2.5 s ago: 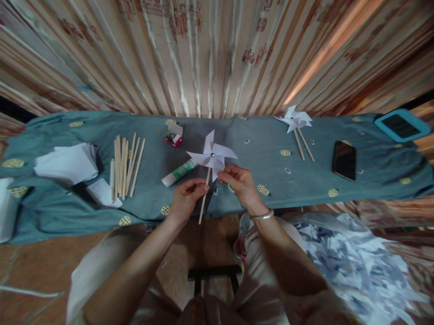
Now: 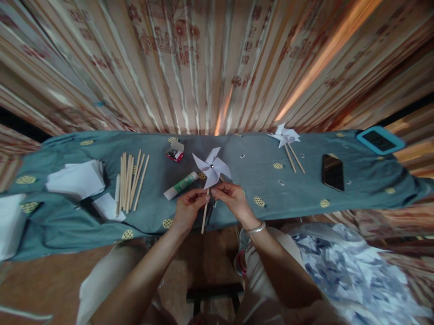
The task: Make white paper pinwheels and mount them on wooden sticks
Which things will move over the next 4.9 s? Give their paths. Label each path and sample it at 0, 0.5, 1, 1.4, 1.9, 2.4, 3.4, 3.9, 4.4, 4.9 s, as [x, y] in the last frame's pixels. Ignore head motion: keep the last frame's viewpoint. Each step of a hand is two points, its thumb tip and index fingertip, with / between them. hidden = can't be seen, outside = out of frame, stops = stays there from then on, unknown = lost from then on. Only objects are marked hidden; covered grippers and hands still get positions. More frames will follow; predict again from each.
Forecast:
white paper pinwheel on a wooden stick: [212, 169] [206, 163] [200, 162] [199, 168] [265, 147] [282, 139] [277, 138] stops
left hand: [214, 196]/[208, 192] [210, 190]/[205, 187] [204, 191]/[200, 187] [204, 195]/[200, 190] [204, 199]/[200, 194] [205, 200]/[202, 195] [204, 202]/[203, 197] [195, 205]/[197, 204] [185, 211]/[184, 217] [174, 211]/[175, 208]
right hand: [210, 191]/[212, 194] [202, 200]/[204, 204] [194, 212]/[200, 215] [200, 217]/[204, 221] [267, 186]/[266, 189] [284, 169]/[289, 171] [283, 162]/[291, 166] [242, 184]/[243, 176] stops

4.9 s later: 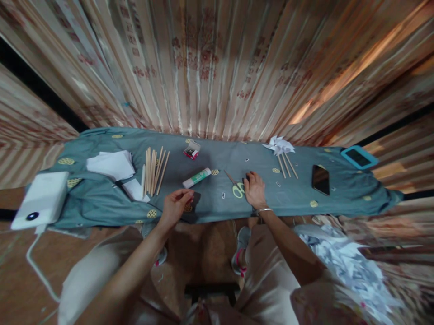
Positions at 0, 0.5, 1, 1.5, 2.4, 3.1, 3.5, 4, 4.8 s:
left hand: [197, 191]/[193, 193] [182, 185]/[182, 184] [173, 176]/[174, 173] [179, 174]/[179, 172] [159, 175]/[161, 174] [159, 175]/[160, 174] [154, 171]/[156, 169] [129, 174]/[125, 169] [129, 174]/[125, 169]

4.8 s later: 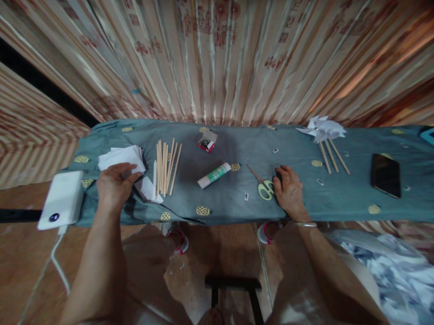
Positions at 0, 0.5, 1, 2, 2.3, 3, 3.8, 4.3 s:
square sheet of white paper: hidden hidden [122, 160] [121, 160] [121, 166] [240, 191] [232, 189] [238, 184]
green and white glue stick: [214, 175] [214, 175] [214, 175] [214, 175] [214, 175] [214, 175] [201, 162] [201, 162]
scissors with light green handles: [261, 183] [261, 183] [261, 183] [261, 183] [261, 183] [264, 179] [277, 173] [283, 177]
left hand: [139, 171]/[135, 165] [138, 170]/[136, 166] [133, 170]/[136, 169] [133, 169]/[130, 169] [131, 166]/[129, 166] [230, 187]/[231, 190] [220, 176]/[219, 178] [230, 176]/[230, 176]
right hand: [275, 177]/[274, 170] [275, 178]/[275, 170] [275, 178]/[275, 170] [275, 178]/[274, 170] [275, 177]/[274, 169] [259, 184]/[260, 175] [276, 173]/[277, 168] [254, 176]/[248, 167]

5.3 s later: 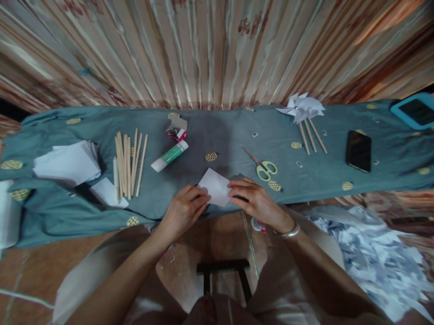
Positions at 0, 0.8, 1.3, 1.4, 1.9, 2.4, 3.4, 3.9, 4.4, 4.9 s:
square sheet of white paper: [216, 188] [212, 178] [216, 183] [216, 182] [216, 182] [216, 182] [229, 197] [233, 195] [232, 201] [229, 206]
left hand: [208, 202]/[212, 199] [203, 189]/[207, 186] [193, 194]/[202, 191] [193, 194]/[202, 192] [193, 196]/[203, 192] [208, 203]/[208, 194] [215, 196]/[215, 204] [212, 196]/[211, 201] [212, 185]/[213, 189] [215, 194]/[213, 199]
right hand: [229, 199]/[227, 200] [224, 184]/[220, 186] [228, 200]/[212, 196] [221, 202]/[203, 198] [217, 205]/[204, 205] [221, 204]/[214, 204] [230, 186]/[232, 190] [236, 180]/[238, 183] [233, 182]/[235, 184] [226, 185]/[227, 188]

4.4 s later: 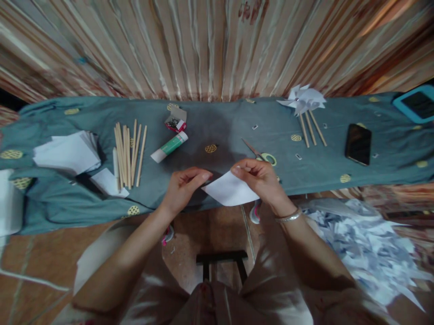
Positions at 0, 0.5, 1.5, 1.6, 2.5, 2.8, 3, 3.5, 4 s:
square sheet of white paper: [230, 190] [228, 195] [215, 174] [213, 172] [213, 170] [212, 169] stops
left hand: [211, 174]/[212, 179] [214, 184]/[212, 189] [207, 172]/[198, 157] [205, 171]/[194, 155] [205, 183]/[209, 183] [203, 174]/[206, 175] [204, 175]/[208, 165] [218, 197]/[217, 175] [219, 197]/[217, 174]
right hand: [232, 170]/[233, 174] [225, 174]/[226, 178] [239, 165]/[232, 152] [239, 173]/[227, 158] [222, 179]/[219, 182] [221, 169]/[220, 172] [220, 165]/[220, 168] [219, 162]/[219, 165] [218, 162]/[219, 164]

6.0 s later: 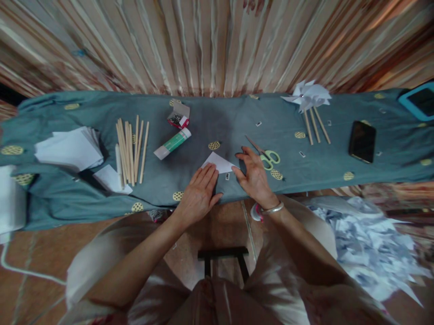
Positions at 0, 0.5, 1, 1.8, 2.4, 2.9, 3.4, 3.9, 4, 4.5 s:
square sheet of white paper: [216, 164] [216, 165] [217, 164] [218, 163] [219, 169] [220, 163] [222, 175] stops
left hand: [223, 194]/[219, 172] [205, 192]/[206, 177] [196, 192]/[197, 180] [207, 187]/[210, 176] [209, 175]/[218, 158] [215, 179]/[217, 177] [210, 188]/[217, 185] [207, 187]/[210, 186] [207, 186]/[209, 185] [205, 183]/[207, 173]
right hand: [232, 166]/[234, 156] [234, 166]/[236, 158] [238, 166]/[237, 159] [235, 166]/[232, 160] [226, 173]/[222, 176] [239, 170]/[226, 165] [238, 178]/[222, 174] [231, 182]/[227, 184] [231, 179]/[229, 181] [228, 171]/[229, 175]

